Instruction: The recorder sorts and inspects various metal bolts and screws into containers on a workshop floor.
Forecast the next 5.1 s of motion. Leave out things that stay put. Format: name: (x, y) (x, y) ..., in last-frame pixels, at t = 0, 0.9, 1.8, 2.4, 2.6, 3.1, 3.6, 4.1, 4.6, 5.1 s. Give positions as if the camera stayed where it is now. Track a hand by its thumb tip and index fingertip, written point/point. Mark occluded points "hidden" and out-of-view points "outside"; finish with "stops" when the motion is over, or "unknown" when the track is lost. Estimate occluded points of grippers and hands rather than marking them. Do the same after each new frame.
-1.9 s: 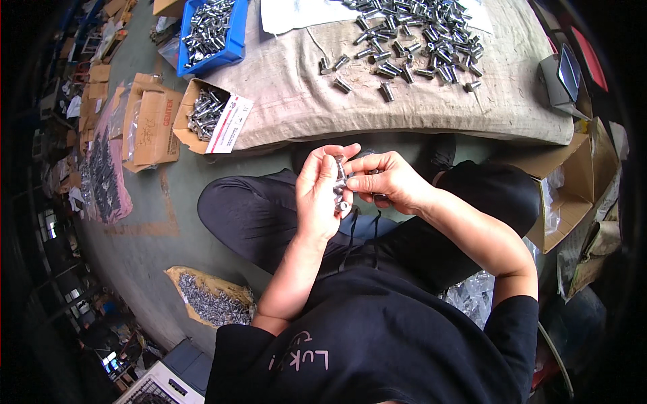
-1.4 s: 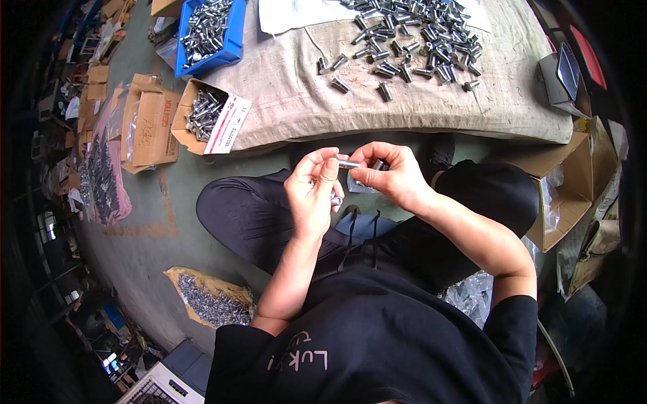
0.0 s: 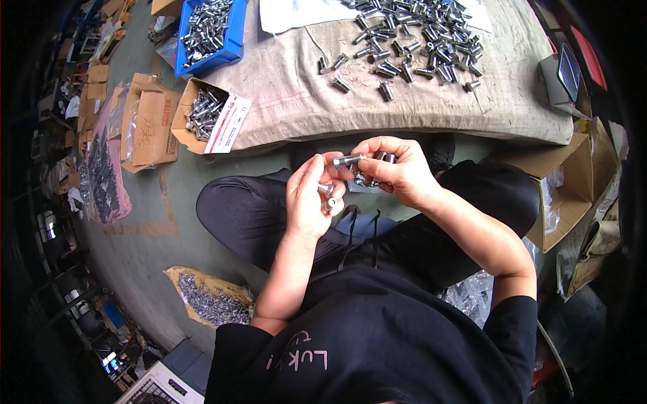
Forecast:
handful of steel bolts: (328, 197) (329, 197) (332, 199) (334, 201) (333, 200) (329, 200) (272, 166) hidden hidden hidden
handful of steel bolts: (382, 165) (384, 168) (375, 169) (379, 165) (381, 170) (377, 172) (374, 176) (376, 177) (380, 172) (379, 171)
steel bolt: hidden hidden (345, 171) (350, 161) (354, 161) (345, 157) hidden hidden hidden hidden
left hand: (315, 155)/(338, 155) (327, 159)/(334, 143) (338, 175)/(339, 160) (342, 173)/(340, 155) (343, 174)/(340, 153) (335, 165)/(328, 146) (248, 134)/(248, 121) (325, 143)/(332, 133) (341, 172)/(336, 151) (345, 175)/(340, 154)
right hand: (361, 163)/(356, 156) (380, 142)/(370, 150) (356, 174)/(352, 163) (362, 165)/(356, 153) (362, 164)/(355, 153) (360, 163)/(352, 154) (358, 172)/(353, 163) (360, 173)/(356, 168) (365, 163)/(359, 155) (362, 166)/(356, 155)

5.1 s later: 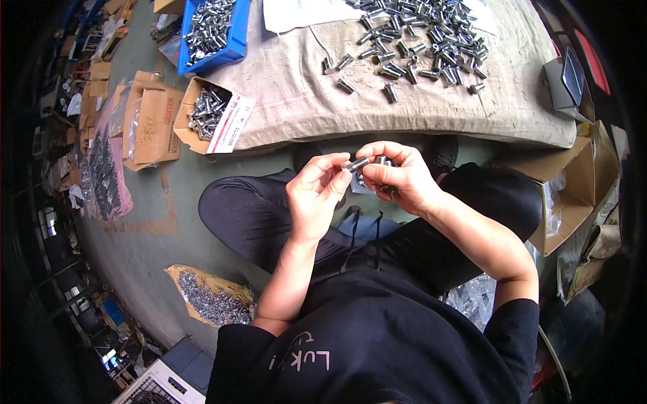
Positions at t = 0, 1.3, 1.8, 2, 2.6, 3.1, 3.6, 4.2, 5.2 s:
handful of steel bolts: (384, 174) (381, 172) (382, 180) (379, 172) (371, 173) (369, 176) (366, 178) (391, 172) hidden
steel bolt: (357, 165) (353, 165) (361, 163) (354, 155) (357, 151) (352, 153) (352, 155) hidden hidden
clear plastic bag of bolts: (361, 183) (361, 183) (361, 183) (361, 183) (361, 183) (361, 183) (361, 183) (361, 183) (367, 169)
left hand: (350, 178)/(345, 156) (344, 174)/(339, 154) (355, 179)/(350, 163) (351, 170)/(346, 153) (350, 170)/(347, 152) (356, 189)/(345, 149) (330, 196)/(325, 143) (325, 175)/(328, 167) (361, 176)/(352, 185)
right hand: (367, 169)/(361, 157) (364, 172)/(358, 161) (376, 155)/(357, 154) (384, 140)/(355, 146) (390, 136)/(349, 140) (402, 135)/(344, 141) (406, 134)/(345, 141) (390, 147)/(382, 156) (384, 179)/(404, 190)

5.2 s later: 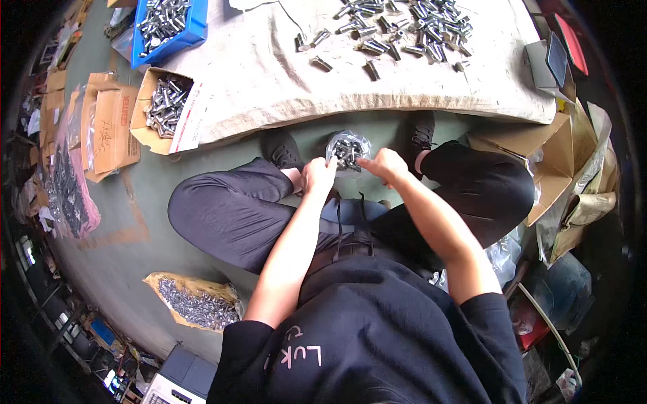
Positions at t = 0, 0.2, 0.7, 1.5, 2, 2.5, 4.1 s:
clear plastic bag of bolts: (348, 151) (353, 152) (352, 152) (348, 154) (358, 153) (369, 140) (361, 144)
left hand: (337, 158)/(328, 168) (339, 154)/(336, 164) (334, 147)/(325, 151) (345, 170)/(326, 145) (348, 112)/(340, 96) outside outside
right hand: (362, 160)/(383, 170) (373, 159)/(382, 162) (368, 146)/(379, 154) (364, 148)/(375, 138) (376, 165)/(385, 155) (386, 178)/(383, 175) (362, 179)/(359, 173)

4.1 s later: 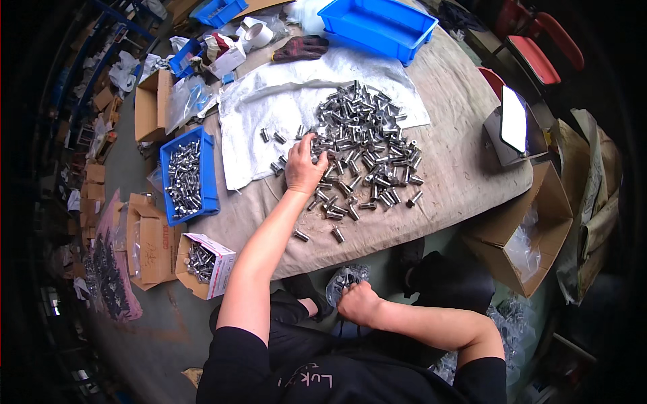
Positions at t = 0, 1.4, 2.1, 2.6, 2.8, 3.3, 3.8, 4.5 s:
clear plastic bag of bolts: (347, 283) (336, 309) stops
handful of steel bolts: (314, 151) (292, 239) (300, 324) (303, 328) (306, 327) (312, 317) (321, 323) (313, 320)
small bunch of steel bolts: hidden hidden (313, 275) (312, 294) (320, 302) (333, 308) stops
left hand: (324, 154)/(311, 133) (275, 209)/(292, 209) (293, 292)/(306, 292) (292, 300)/(299, 293) (292, 299)/(305, 292) (288, 290)/(315, 293) (286, 292)/(317, 292) (294, 289)/(312, 290)
right hand: (350, 310)/(350, 305) (336, 245)/(334, 238) (315, 284)/(312, 277) (309, 304)/(308, 293) (312, 309)/(307, 301) (319, 297)/(324, 297) (313, 314)/(306, 307) (312, 319)/(309, 310)

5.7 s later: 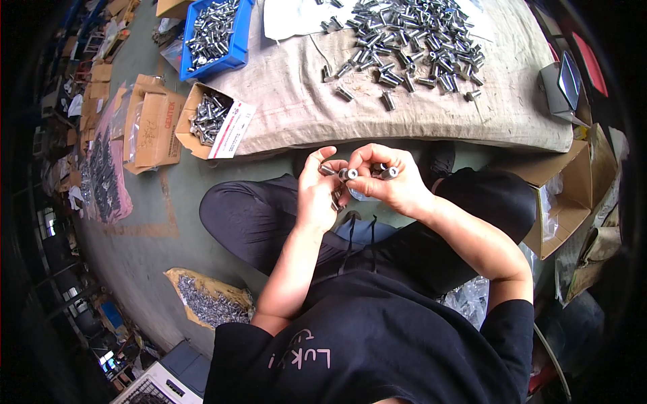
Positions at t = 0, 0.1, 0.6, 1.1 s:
small bunch of steel bolts: (385, 172) (383, 163) (377, 174) (372, 177)
left hand: (336, 174)/(333, 151) (340, 176)/(326, 145) (342, 179)/(324, 139) (327, 167)/(333, 149)

